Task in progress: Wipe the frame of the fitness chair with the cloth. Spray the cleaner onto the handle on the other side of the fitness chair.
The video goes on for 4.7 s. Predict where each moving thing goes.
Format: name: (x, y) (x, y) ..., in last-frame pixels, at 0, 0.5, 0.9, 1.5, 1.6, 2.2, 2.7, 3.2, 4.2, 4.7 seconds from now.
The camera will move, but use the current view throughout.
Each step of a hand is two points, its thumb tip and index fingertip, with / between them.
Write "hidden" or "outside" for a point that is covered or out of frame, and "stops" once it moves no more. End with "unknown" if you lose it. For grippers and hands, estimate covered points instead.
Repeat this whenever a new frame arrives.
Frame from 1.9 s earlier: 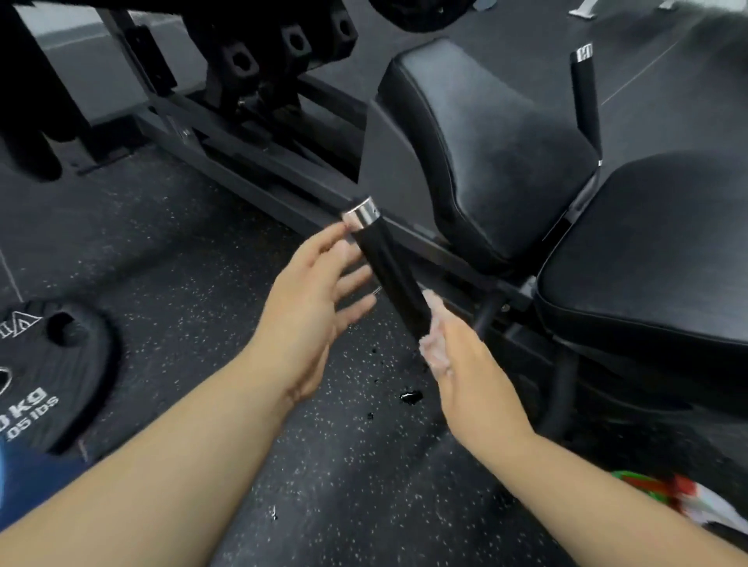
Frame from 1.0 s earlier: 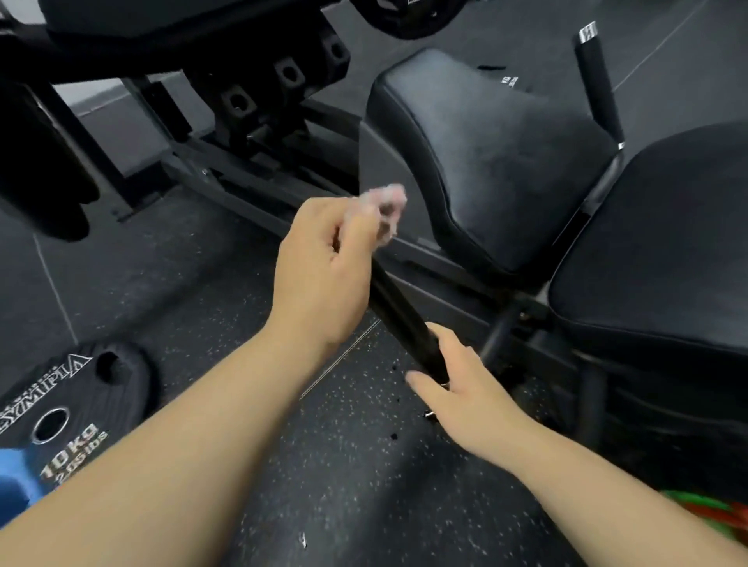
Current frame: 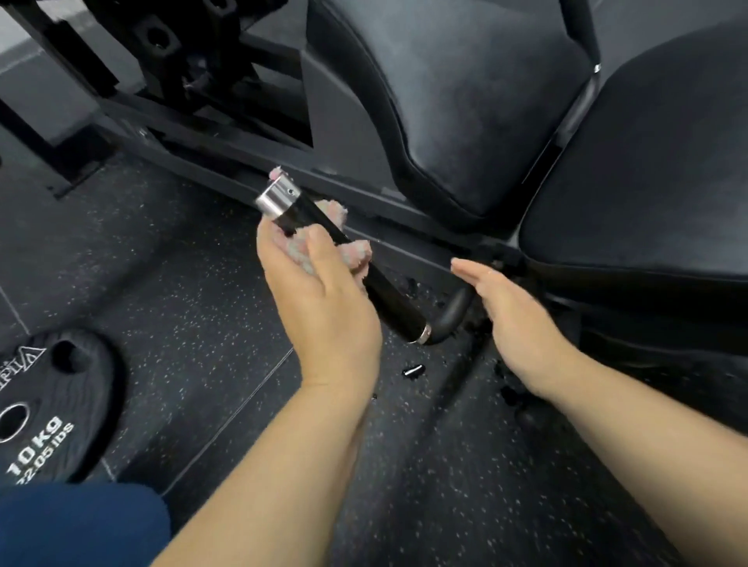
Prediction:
pink and white cloth: (327, 243) (341, 286) (414, 335) (380, 299) (384, 303) (302, 254) (381, 366) (394, 330) (515, 418) (690, 361)
green spray bottle: (696, 461) (696, 461) (696, 461) (696, 461) (696, 461) (696, 461) (696, 461) (696, 461) (696, 461) (730, 490)
left hand: (312, 235)/(282, 211) (340, 264)/(323, 245) (420, 331)/(406, 313) (414, 277)/(382, 278) (418, 291)/(392, 293) (342, 222)/(303, 204) (373, 359)/(386, 379) (370, 300)/(403, 328) (530, 436)/(540, 453) (677, 387)/(707, 380)
right hand: (474, 284)/(439, 259) (448, 314)/(416, 276) (444, 306)/(416, 271) (437, 286)/(436, 258) (432, 283)/(430, 258) (436, 292)/(427, 262) (455, 298)/(416, 275) (446, 296)/(421, 268) (654, 442)/(640, 394) (698, 458)/(713, 448)

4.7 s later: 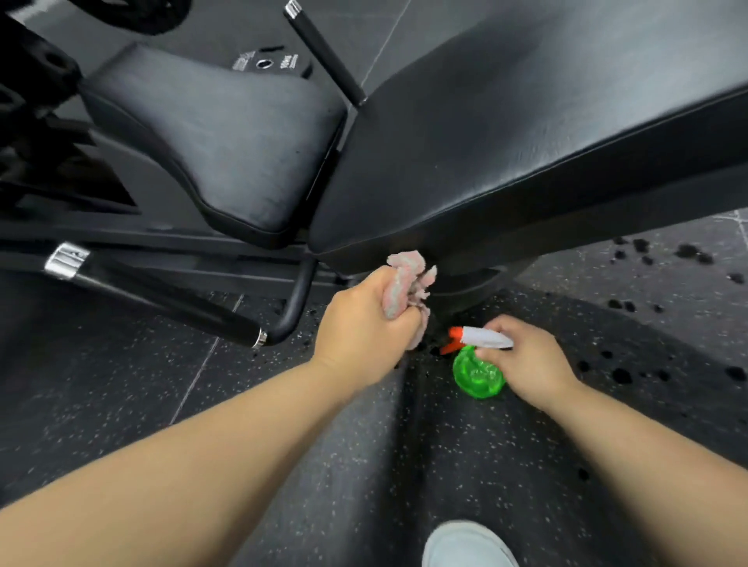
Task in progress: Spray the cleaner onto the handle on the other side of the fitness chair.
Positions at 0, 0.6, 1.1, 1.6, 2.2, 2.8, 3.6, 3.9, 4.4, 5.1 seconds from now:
pink and white cloth: (408, 289) hidden hidden hidden hidden hidden hidden hidden outside (462, 141)
green spray bottle: (479, 365) hidden hidden hidden hidden hidden hidden outside outside (442, 15)

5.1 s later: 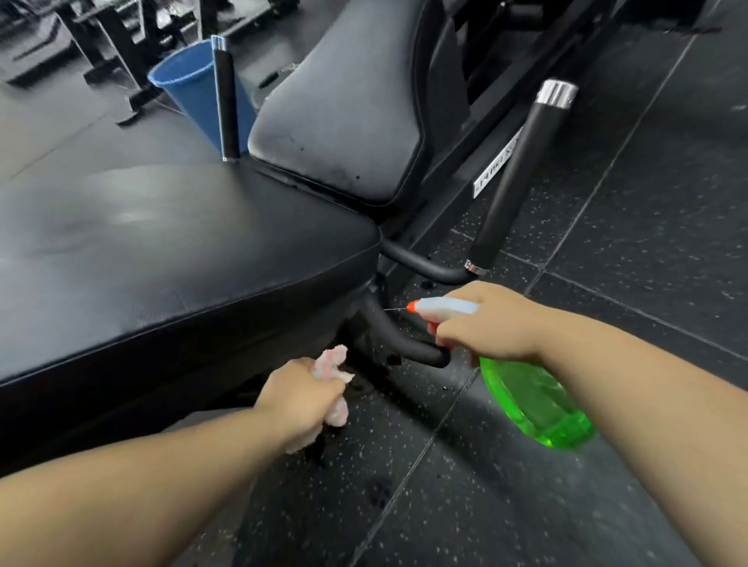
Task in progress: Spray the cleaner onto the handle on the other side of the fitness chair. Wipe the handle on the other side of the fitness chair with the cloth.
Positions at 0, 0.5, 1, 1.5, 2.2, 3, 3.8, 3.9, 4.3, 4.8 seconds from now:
pink and white cloth: (332, 381) (380, 362) (398, 296) (449, 269) (461, 272) (499, 269) (367, 316) (375, 329) (395, 284) (404, 343)
green spray bottle: (526, 388) (567, 399) (567, 384) (602, 337) (569, 353) (552, 360) stops
left hand: (334, 379)/(350, 382) (377, 381)/(385, 390) (400, 320)/(415, 316) (456, 291)/(460, 291) (467, 292)/(459, 297) (508, 281)/(507, 259) (338, 313)/(340, 299) (342, 305)/(355, 297) (354, 308)/(359, 299) (356, 313)/(358, 297)
right hand: (437, 331)/(417, 340) (472, 353)/(450, 362) (499, 303)/(503, 308) (549, 238)/(559, 246) (541, 273)/(551, 277) (532, 256)/(518, 244) (372, 324)/(367, 333) (390, 334)/(389, 349) (401, 290)/(380, 285) (442, 354)/(437, 360)

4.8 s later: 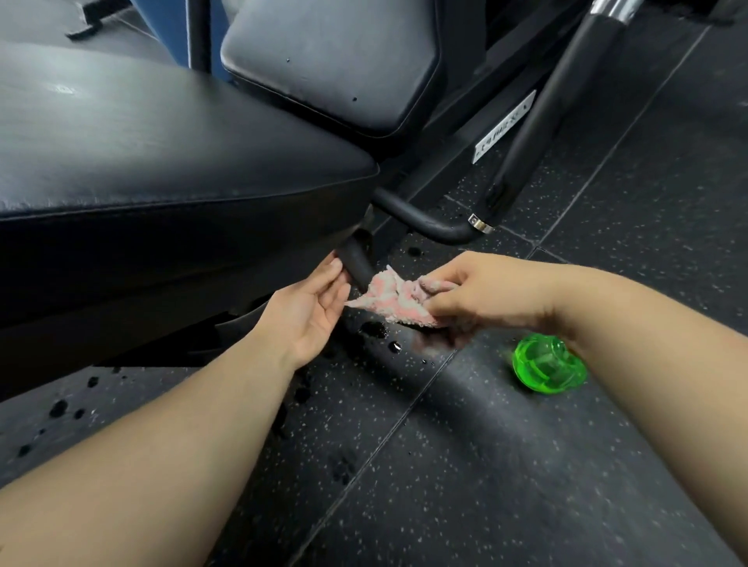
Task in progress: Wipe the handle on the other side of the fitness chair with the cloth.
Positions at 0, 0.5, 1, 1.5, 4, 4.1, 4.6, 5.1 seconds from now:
pink and white cloth: (395, 299) (393, 288) (328, 315) (358, 267) (398, 203) (410, 209) (450, 221) (426, 205)
left hand: (339, 265)/(342, 248) (386, 276)/(409, 272) (322, 320)/(322, 300) (340, 250)/(353, 254) (401, 181)/(405, 200) (407, 187)/(422, 204) (455, 204)/(466, 204) (436, 200)/(444, 211)
right hand: (438, 316)/(432, 321) (414, 297)/(376, 243) (398, 292)/(389, 265) (411, 315)/(393, 312) (515, 144)/(512, 146) (515, 145)/(509, 150) (512, 149)/(508, 151) (509, 149)/(504, 153)

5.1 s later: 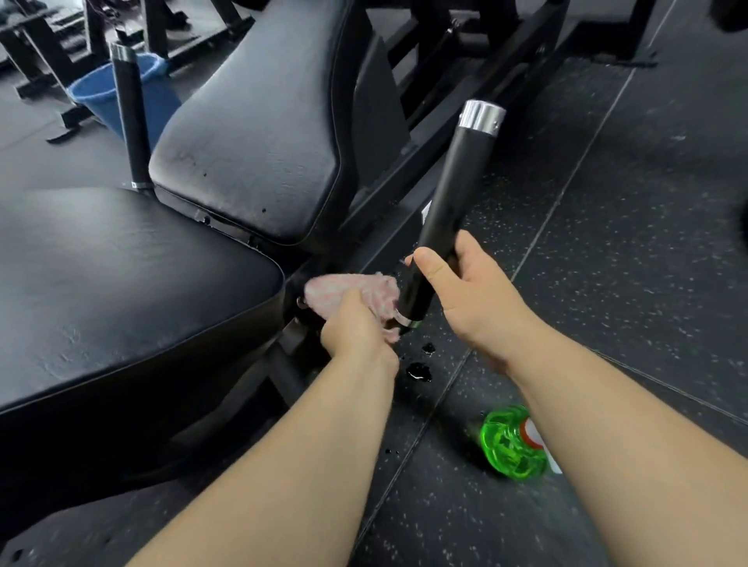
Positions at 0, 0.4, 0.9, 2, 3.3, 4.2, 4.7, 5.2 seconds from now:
pink and white cloth: (358, 296) (387, 318) (529, 200) (458, 273) (433, 111) (417, 151) (499, 201) (423, 135)
left hand: (367, 289)/(377, 300) (394, 300)/(413, 302) (475, 262)/(509, 195) (395, 273)/(430, 224) (391, 261)/(424, 246) (355, 284)/(380, 266) (446, 178)/(473, 158) (410, 141)/(432, 86)
right hand: (416, 247)/(415, 249) (417, 246)/(420, 245) (543, 162)/(485, 180) (451, 285)/(459, 264) (457, 104)/(447, 127) (449, 153)/(423, 146) (487, 203)/(476, 169) (534, 205)/(514, 158)

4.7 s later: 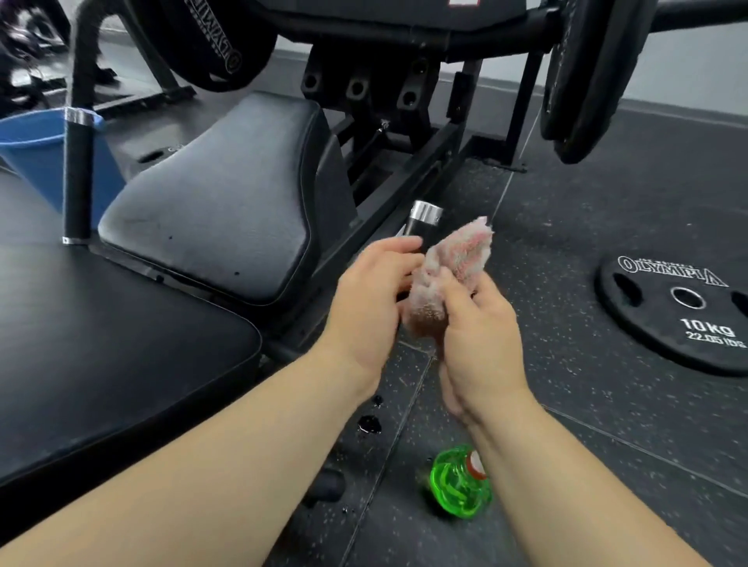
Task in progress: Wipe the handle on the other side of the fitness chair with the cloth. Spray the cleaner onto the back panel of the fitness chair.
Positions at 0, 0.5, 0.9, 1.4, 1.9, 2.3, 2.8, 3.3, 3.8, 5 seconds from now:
pink and white cloth: (446, 274) (385, 220) (412, 239) (377, 343) (453, 305) (439, 264) (411, 325) (416, 194) (494, 296) outside
green spray bottle: (463, 479) (463, 479) (463, 479) (463, 479) (463, 479) (463, 479) (463, 479) (463, 479) (463, 479) outside
left hand: (411, 256)/(428, 243) (375, 224)/(391, 187) (418, 215)/(435, 242) (390, 342)/(378, 355) (433, 265)/(435, 226) (383, 324)/(386, 294) (376, 298)/(412, 297) (385, 261)/(416, 265) (493, 335)/(499, 261) outside
right hand: (437, 274)/(428, 250) (468, 276)/(450, 242) (430, 297)/(409, 268) (447, 324)/(421, 303) (437, 300)/(414, 281) (427, 265)/(406, 270) (395, 284)/(389, 289) (419, 136)/(409, 181) (495, 255)/(464, 260) outside

